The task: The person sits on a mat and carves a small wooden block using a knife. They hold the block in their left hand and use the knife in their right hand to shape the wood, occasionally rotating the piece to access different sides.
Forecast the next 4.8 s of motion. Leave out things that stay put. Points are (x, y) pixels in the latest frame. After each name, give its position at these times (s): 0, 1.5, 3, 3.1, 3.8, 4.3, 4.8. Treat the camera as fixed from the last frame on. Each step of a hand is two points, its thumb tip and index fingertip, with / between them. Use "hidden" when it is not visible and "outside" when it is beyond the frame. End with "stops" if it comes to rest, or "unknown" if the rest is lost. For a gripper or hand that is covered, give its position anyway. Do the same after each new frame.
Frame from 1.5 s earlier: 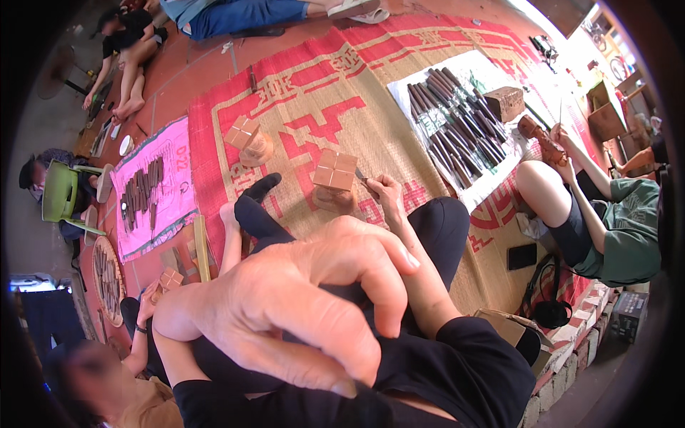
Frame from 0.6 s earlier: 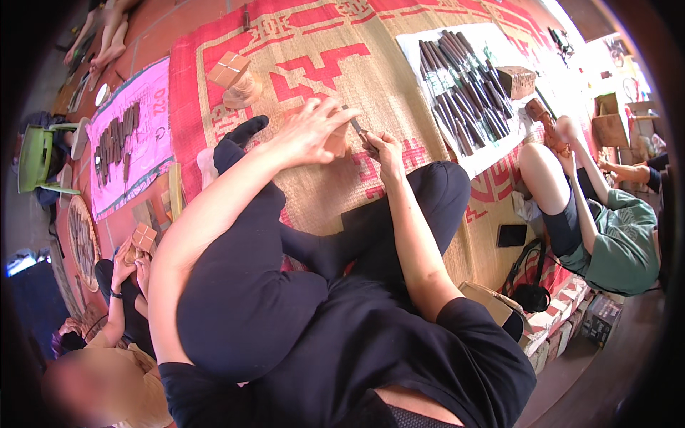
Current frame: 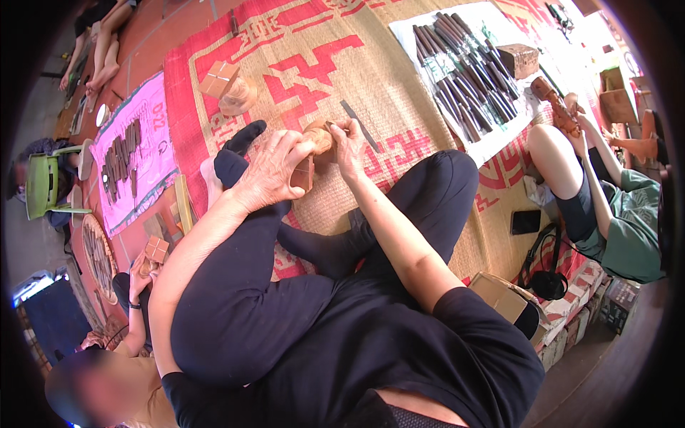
left hand: (297, 185)/(314, 144) (305, 186)/(327, 145) (303, 184)/(320, 141) (302, 184)/(319, 141) (301, 180)/(316, 135) (303, 175)/(312, 129) (301, 175)/(309, 129)

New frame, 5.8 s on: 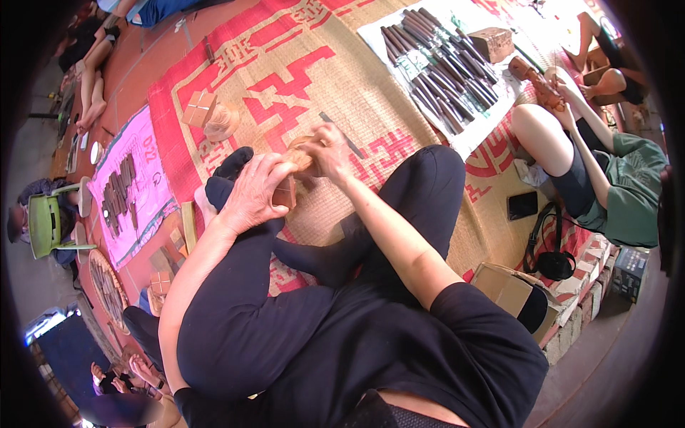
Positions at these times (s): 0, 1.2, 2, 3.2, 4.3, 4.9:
right hand: (306, 144)/(316, 139) (316, 151)/(325, 150) stops

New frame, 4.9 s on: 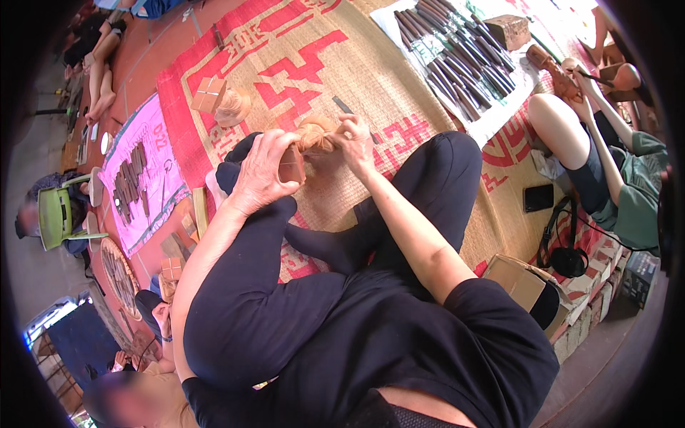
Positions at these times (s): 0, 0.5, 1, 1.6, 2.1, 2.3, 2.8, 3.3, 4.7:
small carving knife: (331, 136) hidden hidden hidden (347, 133) (348, 134) (349, 136) (302, 134) (311, 127)
right hand: (324, 138)/(332, 133) (319, 135)/(328, 131) (311, 137)/(319, 136) (319, 135)/(329, 131) (344, 119)/(347, 124) (346, 119)/(350, 126) (347, 119)/(351, 126) (306, 131)/(314, 126) (306, 121)/(314, 116)

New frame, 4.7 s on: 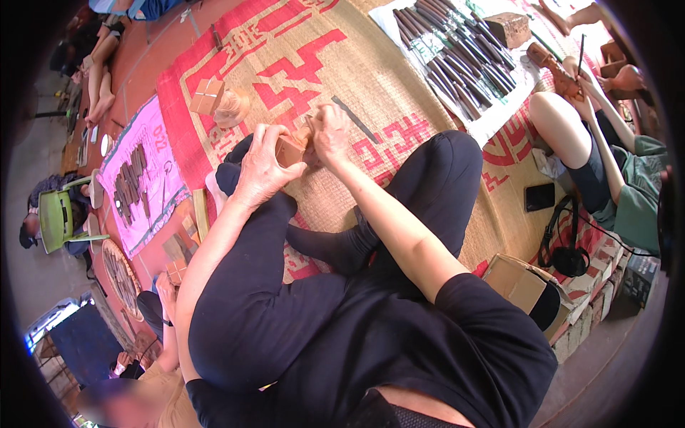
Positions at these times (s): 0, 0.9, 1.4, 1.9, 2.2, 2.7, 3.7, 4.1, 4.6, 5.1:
small carving knife: (311, 127) hidden hidden hidden hidden hidden (316, 131) (335, 115) (318, 124) (318, 138)
right hand: (307, 121)/(315, 116) (298, 132)/(308, 127) (297, 129)/(306, 122) (293, 128)/(306, 122) (292, 127)/(303, 122) (302, 120)/(313, 116) (314, 123)/(324, 120) (332, 110)/(340, 110) (317, 119)/(324, 114) (322, 133)/(329, 124)

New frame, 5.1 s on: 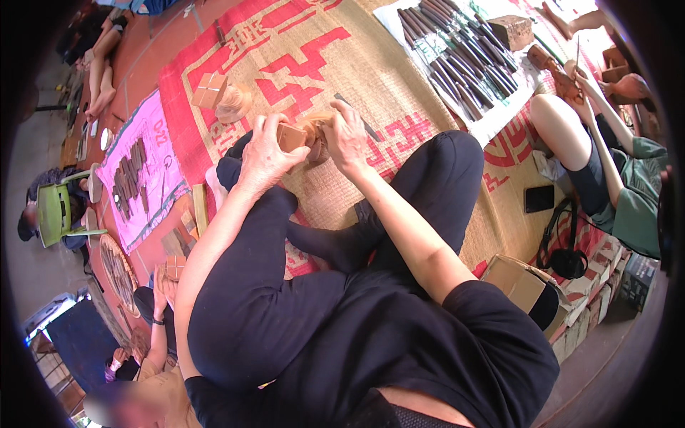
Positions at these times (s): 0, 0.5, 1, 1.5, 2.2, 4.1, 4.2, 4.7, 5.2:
carved wooden figure with square block base: (304, 137) (308, 137) (307, 135) (304, 136) (286, 135) (306, 147) (308, 148) (305, 148) (302, 145)
small carving knife: (322, 135) (322, 132) (347, 133) (350, 139) (344, 142) (318, 125) (324, 119) (319, 121) (313, 130)
left hand: (306, 152)/(288, 122) (309, 153)/(292, 122) (302, 148)/(282, 122) (303, 148)/(279, 120) (289, 129)/(255, 112) (307, 169)/(302, 116) (308, 169)/(302, 117) (302, 171)/(293, 118) (304, 168)/(298, 116)
right hand: (326, 129)/(333, 121) (324, 126)/(329, 122) (354, 120)/(357, 123) (352, 126)/(349, 132) (344, 134)/(344, 139) (316, 128)/(323, 126) (318, 121)/(326, 120) (312, 124)/(320, 120) (309, 133)/(315, 129)

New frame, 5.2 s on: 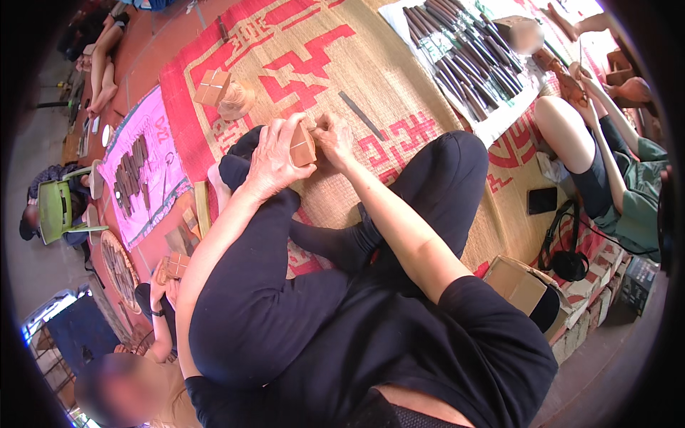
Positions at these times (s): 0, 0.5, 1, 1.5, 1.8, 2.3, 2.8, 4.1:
small carving knife: (318, 128) (323, 126) (326, 119) (329, 115) (327, 127) (330, 117) (341, 115) (322, 118)
right hand: (313, 131)/(320, 128) (319, 129)/(326, 123) (320, 120)/(328, 120) (324, 116)/(330, 116) (323, 129)/(328, 129) (327, 117)/(332, 117) (336, 114)/(341, 115) (315, 119)/(323, 119)

